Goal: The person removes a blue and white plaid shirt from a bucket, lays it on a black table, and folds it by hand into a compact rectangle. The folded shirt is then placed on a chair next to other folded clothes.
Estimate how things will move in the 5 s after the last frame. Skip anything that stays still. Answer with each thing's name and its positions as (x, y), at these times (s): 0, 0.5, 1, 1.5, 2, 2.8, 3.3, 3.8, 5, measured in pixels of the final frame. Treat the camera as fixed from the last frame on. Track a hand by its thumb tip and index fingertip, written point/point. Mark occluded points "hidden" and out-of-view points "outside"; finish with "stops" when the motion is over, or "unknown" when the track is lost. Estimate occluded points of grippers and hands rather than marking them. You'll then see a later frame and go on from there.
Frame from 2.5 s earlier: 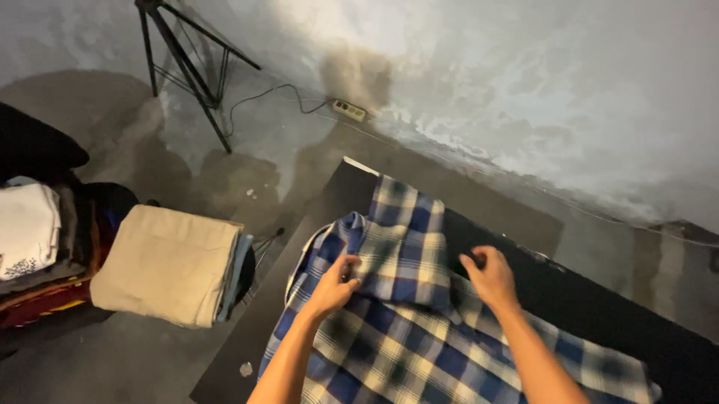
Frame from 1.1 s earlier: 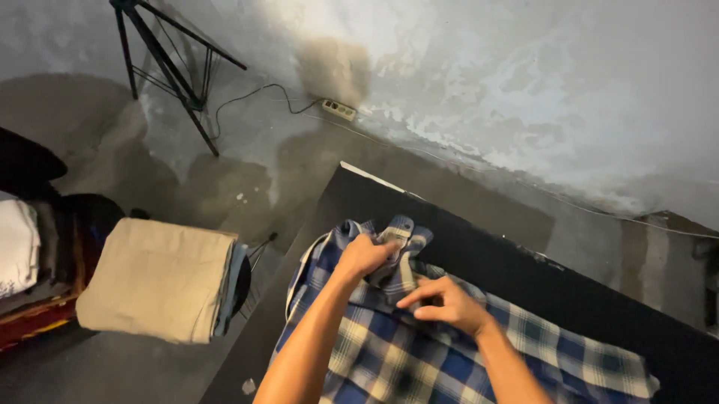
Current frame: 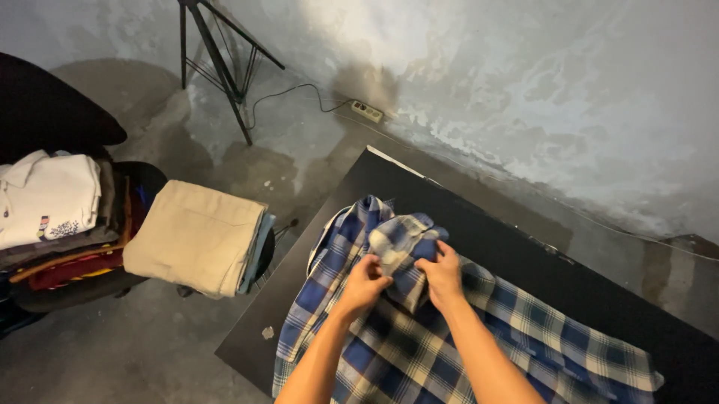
blue and white plaid shirt: (433, 331) (436, 325) (425, 334) (435, 335) (445, 342) (464, 335) (459, 335) (449, 336) (440, 321)
left hand: (390, 280)/(383, 264) (338, 277)/(339, 279) (365, 276)/(339, 262) (315, 286)/(309, 277) (363, 218)/(350, 221) (385, 215)/(378, 213) (385, 271)/(378, 265) (352, 282)/(341, 265) (415, 253)/(418, 216)
right hand: (416, 260)/(432, 238) (384, 324)/(366, 315) (497, 331)/(505, 313) (546, 360)/(546, 357) (611, 364)/(638, 376) (632, 366)/(636, 383) (624, 368)/(630, 385) (614, 376)/(636, 381) (454, 298)/(473, 266)

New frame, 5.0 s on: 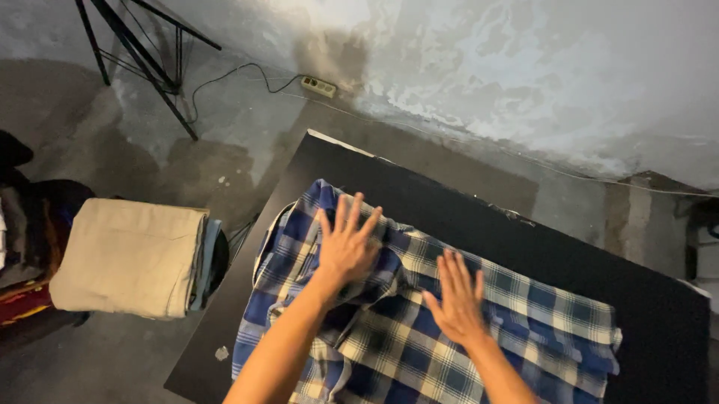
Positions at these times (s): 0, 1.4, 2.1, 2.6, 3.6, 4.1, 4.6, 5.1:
blue and white plaid shirt: (410, 320) (427, 337) (432, 354) (425, 366) outside outside outside outside
left hand: (379, 248)/(378, 208) (419, 278)/(427, 273) (387, 332)/(403, 307) (309, 375)/(277, 344) outside outside outside (315, 361)/(320, 336)
right hand: (425, 292)/(443, 255) (610, 364)/(612, 359) (537, 372)/(546, 359) (415, 392)/(421, 374) outside outside outside outside

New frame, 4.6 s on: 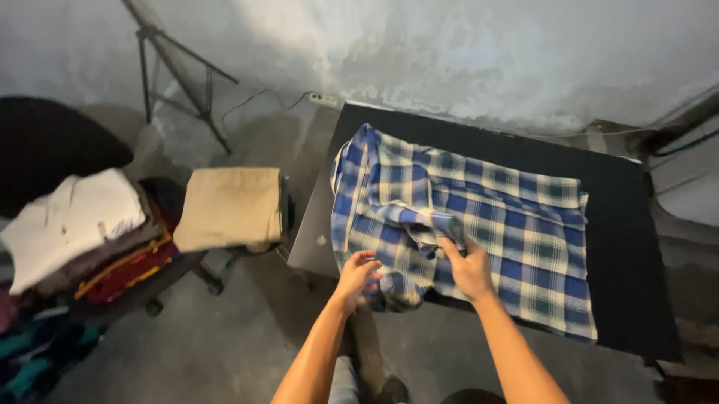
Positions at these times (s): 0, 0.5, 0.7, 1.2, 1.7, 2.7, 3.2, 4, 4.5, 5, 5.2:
blue and white plaid shirt: (458, 227) (457, 207) (460, 207) (461, 204) (463, 204) (470, 209) (458, 220) (448, 200) (443, 207) stops
left hand: (376, 263)/(375, 255) (382, 222)/(381, 209) (387, 213)/(388, 194) (392, 176)/(404, 163) (401, 148)/(395, 149) (463, 189)/(458, 159) (430, 192)/(431, 169) (344, 239)/(321, 215) (342, 258)/(333, 261) (334, 288)/(330, 287) (330, 286)/(328, 286)
right hand: (443, 241)/(444, 235) (515, 206)/(509, 206) (530, 199)/(525, 202) (555, 188)/(551, 191) (562, 191)/(561, 193) (492, 199)/(510, 183) (507, 224)/(526, 209) (524, 286)/(559, 281) (536, 307)/(576, 317) (555, 306)/(564, 309) (565, 302)/(581, 308)

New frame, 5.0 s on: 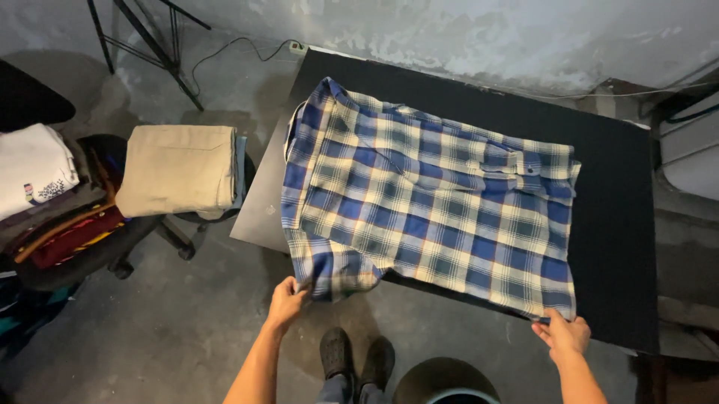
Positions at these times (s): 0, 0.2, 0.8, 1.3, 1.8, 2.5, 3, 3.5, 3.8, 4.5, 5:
blue and white plaid shirt: (427, 202) (429, 204) (420, 202) (407, 184) (414, 176) (424, 188) (414, 185) (425, 181) (422, 181) (404, 171) (399, 166)
left hand: (311, 287)/(307, 286) (305, 288)/(303, 287) (285, 274)/(296, 265) (279, 231)/(287, 214) (307, 151)/(311, 149) (337, 179)/(314, 162) (323, 181)/(313, 171) (308, 217)/(295, 201) (322, 204)/(319, 208) (303, 197)/(297, 186) (304, 216)/(299, 209)
right hand: (546, 310)/(555, 313) (557, 307)/(574, 313) (572, 300)/(587, 298) (576, 267)/(588, 255) (566, 238)/(566, 242) (543, 238)/(574, 232) (542, 233)/(559, 222) (494, 210)/(499, 204) (381, 224)/(382, 212) (388, 128)/(392, 105) (446, 49)/(454, 43)

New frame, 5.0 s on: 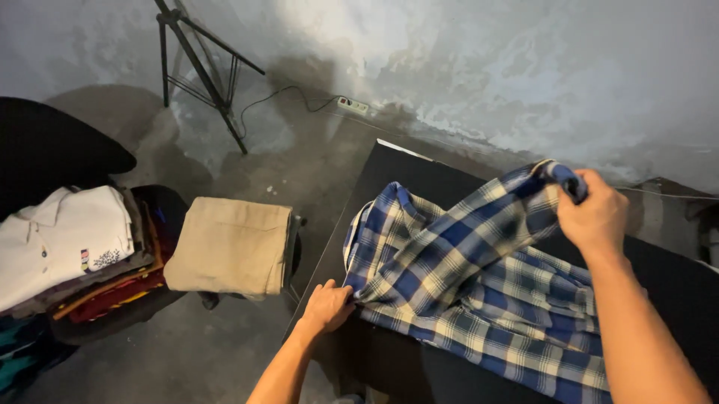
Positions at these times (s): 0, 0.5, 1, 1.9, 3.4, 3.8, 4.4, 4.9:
blue and white plaid shirt: (477, 292) (476, 286) (477, 286) (508, 291) (488, 289) (494, 292) (490, 279) (517, 281)
left hand: (352, 308)/(347, 298) (353, 298)/(345, 290) (410, 306)/(429, 288) (413, 283)/(407, 250) (427, 307)/(441, 269) (482, 318)/(483, 282) (550, 289)/(562, 267) (626, 271)/(651, 250)
right hand: (560, 184)/(570, 178) (585, 174)/(593, 168) (535, 179)/(534, 160) (625, 287)/(620, 278) (574, 344)/(599, 329) (529, 344)/(543, 316) (608, 373)/(662, 391) (644, 381)/outside

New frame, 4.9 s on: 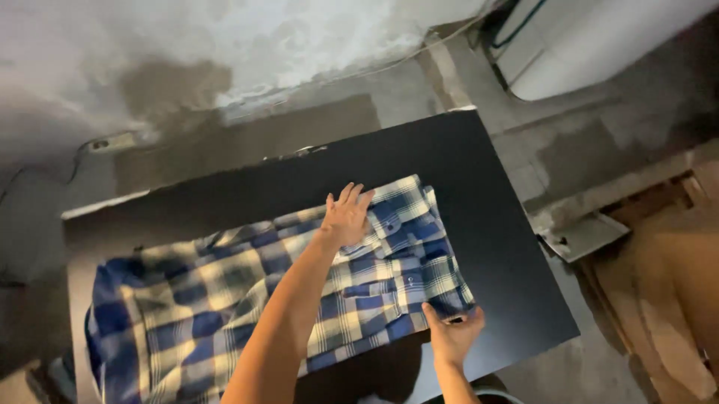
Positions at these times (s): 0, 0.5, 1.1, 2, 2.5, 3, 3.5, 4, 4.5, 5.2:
blue and white plaid shirt: (286, 301) (311, 283) (322, 275) (271, 314) (269, 318) (264, 319) (267, 318) (268, 313) (268, 307) (391, 302)
left hand: (365, 222)/(371, 190) (391, 227)/(396, 194) (416, 216)/(440, 192) (267, 246)/(287, 248) (300, 273)/(319, 233) (285, 280)/(306, 273) (264, 291)/(289, 271) (282, 245)/(286, 226) (281, 244)/(273, 226) (348, 251)/(343, 241)
right hand: (425, 304)/(476, 304) (435, 295)/(476, 300) (465, 295)/(478, 283) (326, 372)/(305, 354) (307, 390)/(307, 360) (308, 335)/(306, 306) (308, 333)/(313, 295) (305, 372)/(315, 337) (365, 339)/(411, 320) (491, 251)/(523, 234)

